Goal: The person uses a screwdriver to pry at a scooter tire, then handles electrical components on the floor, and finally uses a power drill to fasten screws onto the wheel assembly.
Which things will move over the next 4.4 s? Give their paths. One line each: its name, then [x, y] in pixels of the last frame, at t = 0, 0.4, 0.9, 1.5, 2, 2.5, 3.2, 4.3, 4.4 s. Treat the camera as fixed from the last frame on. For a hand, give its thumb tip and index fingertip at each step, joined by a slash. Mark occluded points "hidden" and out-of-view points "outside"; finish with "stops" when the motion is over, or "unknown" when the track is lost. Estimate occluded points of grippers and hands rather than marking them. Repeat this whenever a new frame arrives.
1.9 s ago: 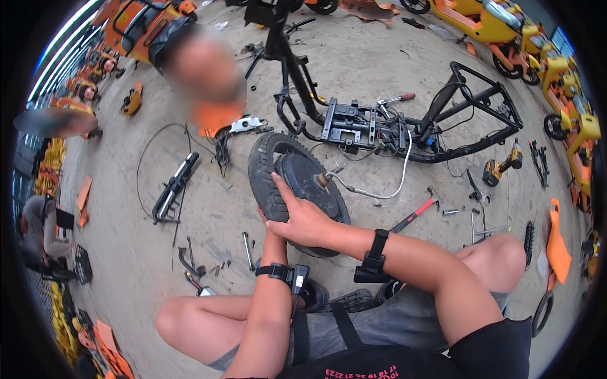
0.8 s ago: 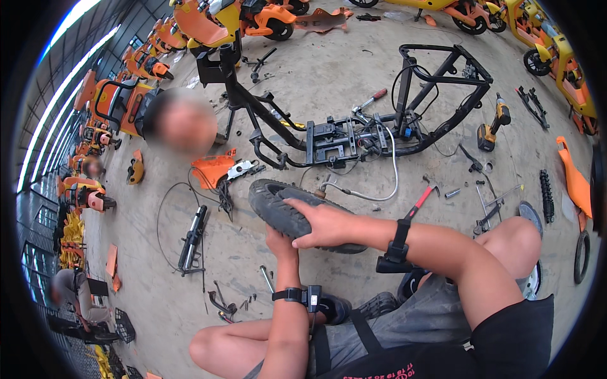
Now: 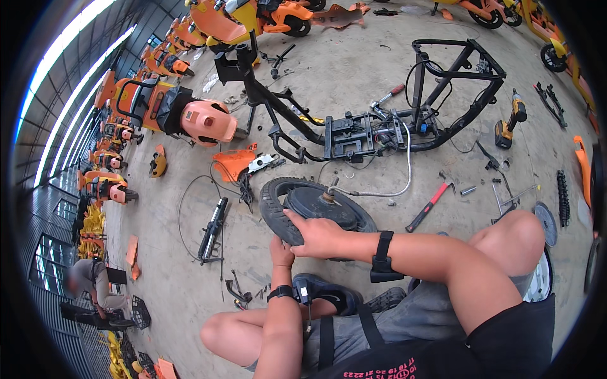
black scooter wheel with hub motor: [318, 215] [312, 218] [306, 221] [302, 221] [300, 226] [301, 224] [302, 219] [315, 203] [317, 200]
long black-handled screwdriver: hidden [286, 248] [286, 248] [286, 248] [286, 248] [286, 248] [303, 235] [290, 231] [294, 227]
left hand: [285, 235]/[284, 228] [125, 342]/[117, 332] [202, 294]/[182, 299] [284, 290]/[176, 285] [210, 300]/[161, 310] [139, 290]/[149, 288] [282, 216]/[298, 218] [286, 196]/[300, 205] [289, 194]/[303, 202]
right hand: [296, 252]/[288, 210] [301, 249]/[295, 206] [302, 250]/[296, 206] [300, 248]/[293, 204] [300, 250]/[293, 206] [303, 250]/[297, 206] [305, 243]/[299, 200] [320, 206]/[316, 166] [322, 204]/[319, 164]

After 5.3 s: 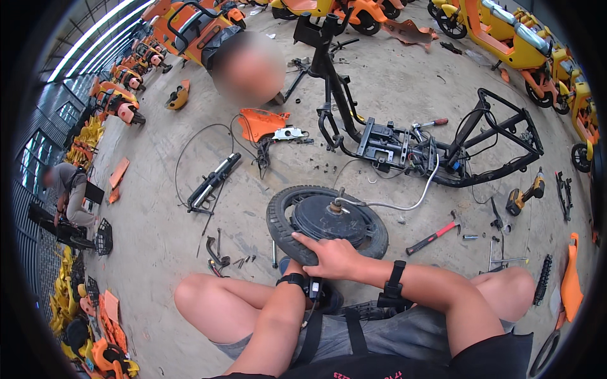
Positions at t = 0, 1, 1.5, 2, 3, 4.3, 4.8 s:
black scooter wheel with hub motor: [327, 225] [348, 189] [356, 187] [359, 184] [379, 183] [321, 217] [320, 218]
long black-handled screwdriver: hidden [323, 207] [325, 205] [305, 202] [294, 218] [306, 207] [306, 207]
left hand: [305, 225]/[310, 223] [322, 184]/[329, 197] [326, 176]/[334, 190] [300, 185]/[309, 196] [278, 200]/[292, 205] [281, 189]/[269, 177] [279, 190]/[268, 177]
right hand: [308, 268]/[296, 229] [368, 188]/[366, 154] [380, 181]/[380, 152] [382, 177]/[388, 144] [398, 190]/[413, 157] [344, 225]/[358, 219] [336, 232]/[354, 232]

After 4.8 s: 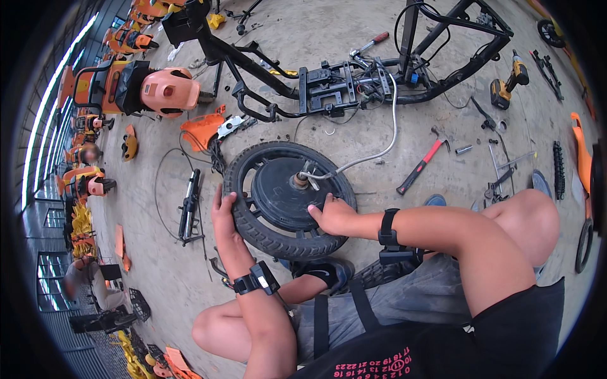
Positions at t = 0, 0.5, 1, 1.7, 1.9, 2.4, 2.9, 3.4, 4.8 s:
black scooter wheel with hub motor: [289, 199] [288, 200] [294, 196] [329, 184] [351, 180] [358, 176] [356, 178] [359, 163] [363, 162]
left hand: [234, 194]/[223, 184] [233, 200]/[223, 189] [250, 196]/[232, 183] [329, 172]/[274, 157] [367, 177]/[312, 151] [342, 174]/[320, 133] [315, 169]/[297, 152] [322, 145]/[310, 123] [317, 162]/[295, 149]
right hand: [311, 206]/[333, 195] [306, 212]/[324, 221] [349, 193]/[358, 208] [364, 180]/[357, 164] [375, 179]/[376, 167] [397, 177]/[404, 169] [374, 174]/[375, 169] [379, 170]/[380, 170] [399, 140]/[406, 135]

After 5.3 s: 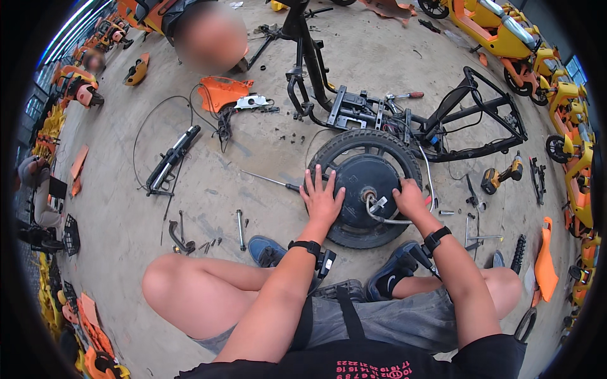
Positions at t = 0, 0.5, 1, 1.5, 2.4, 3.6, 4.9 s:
black scooter wheel with hub motor: [364, 189] [347, 179] stops
left hand: [342, 191]/[333, 174] [342, 197]/[328, 179] [339, 196]/[326, 180] [338, 197]/[325, 182] [340, 196]/[326, 179] [140, 279]/[142, 278] [208, 284]/[201, 284]
right hand: [395, 190]/[401, 180] [383, 180]/[393, 162] [382, 181]/[391, 162] [381, 181]/[388, 161] [383, 181]/[391, 163] [400, 165]/[404, 156] [425, 175]/[426, 162]

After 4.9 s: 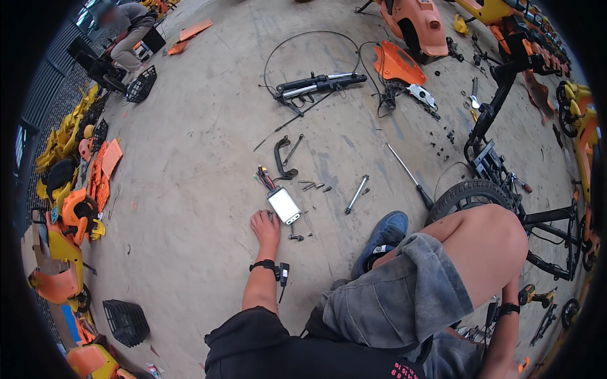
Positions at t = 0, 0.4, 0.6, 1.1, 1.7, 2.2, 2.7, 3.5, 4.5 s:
bunch of small dark screws: [269, 216] [269, 214] [261, 216] [235, 223] [261, 221] [268, 220] [255, 225] [245, 228] [267, 219]
left hand: [274, 217]/[267, 212] [273, 212]/[268, 214] [271, 210]/[267, 214] [226, 214]/[232, 219] [266, 218]/[256, 220] [268, 218]/[262, 225] [246, 214]/[251, 221] [255, 221]/[255, 224] [270, 220]/[265, 225]
right hand: [506, 254]/[511, 245] [549, 250]/[551, 237] [563, 263]/[565, 249] unknown

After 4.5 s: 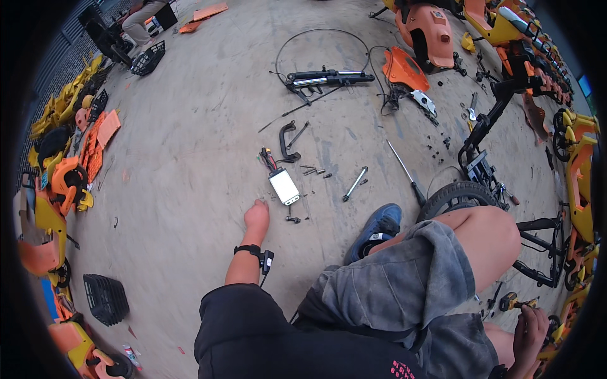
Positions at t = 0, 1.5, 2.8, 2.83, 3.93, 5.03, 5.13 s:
bunch of small dark screws: [262, 201] [257, 216] [259, 225] [258, 224] [263, 184] [254, 201] [239, 210]
left hand: [265, 202]/[259, 207] [262, 219]/[254, 220] [265, 228]/[258, 228] [265, 228]/[257, 229] [268, 188]/[261, 185] [250, 196]/[253, 202] [238, 200]/[240, 205]
right hand: [524, 321]/[527, 309] [551, 212]/[548, 196] [476, 161]/[472, 162] [476, 160]/[471, 161] [481, 165]/[478, 167] [473, 166]/[471, 168] [473, 167]/[470, 169]

